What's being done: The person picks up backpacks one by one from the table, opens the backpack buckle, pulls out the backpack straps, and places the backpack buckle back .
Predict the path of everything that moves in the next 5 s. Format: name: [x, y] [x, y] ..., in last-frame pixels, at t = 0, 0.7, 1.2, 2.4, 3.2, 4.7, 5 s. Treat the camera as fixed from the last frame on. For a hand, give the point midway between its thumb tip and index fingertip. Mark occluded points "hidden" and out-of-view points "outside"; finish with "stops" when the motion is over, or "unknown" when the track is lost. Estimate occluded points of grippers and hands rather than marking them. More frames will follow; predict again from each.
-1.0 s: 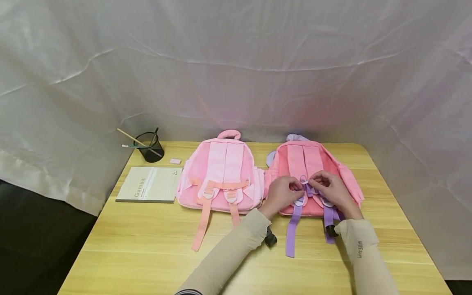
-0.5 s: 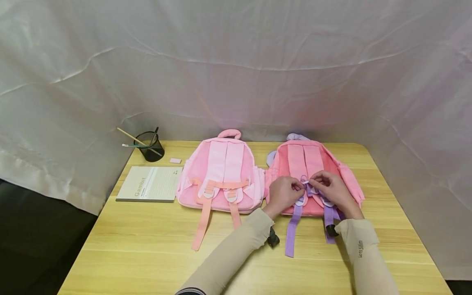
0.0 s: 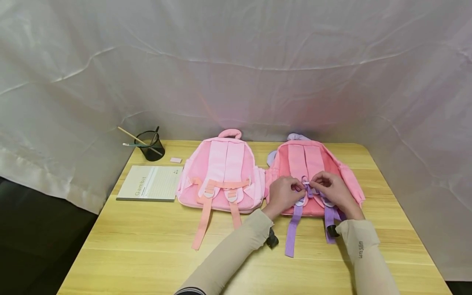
left hand: [305, 190] [306, 190] [307, 190] [306, 187] [305, 193] [302, 177] [302, 178]

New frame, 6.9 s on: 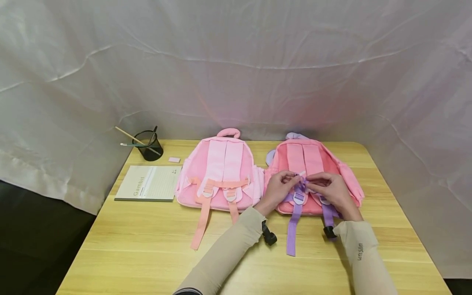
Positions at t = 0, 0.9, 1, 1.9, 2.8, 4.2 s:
left hand: [301, 177] [302, 181] [302, 181] [304, 184] [303, 189] [304, 190]
right hand: [307, 181] [308, 176] [308, 176] [308, 174] [310, 173] [311, 171]

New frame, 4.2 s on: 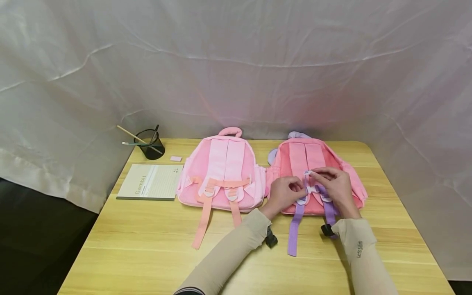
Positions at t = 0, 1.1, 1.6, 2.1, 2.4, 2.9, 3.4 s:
purple backpack chest strap with buckle: [307, 179] [312, 178] [319, 175] [323, 175] [324, 176] [326, 180] [323, 183]
right hand: [314, 171] [321, 168] [334, 163] [338, 164] [339, 167] [342, 171] [340, 175]

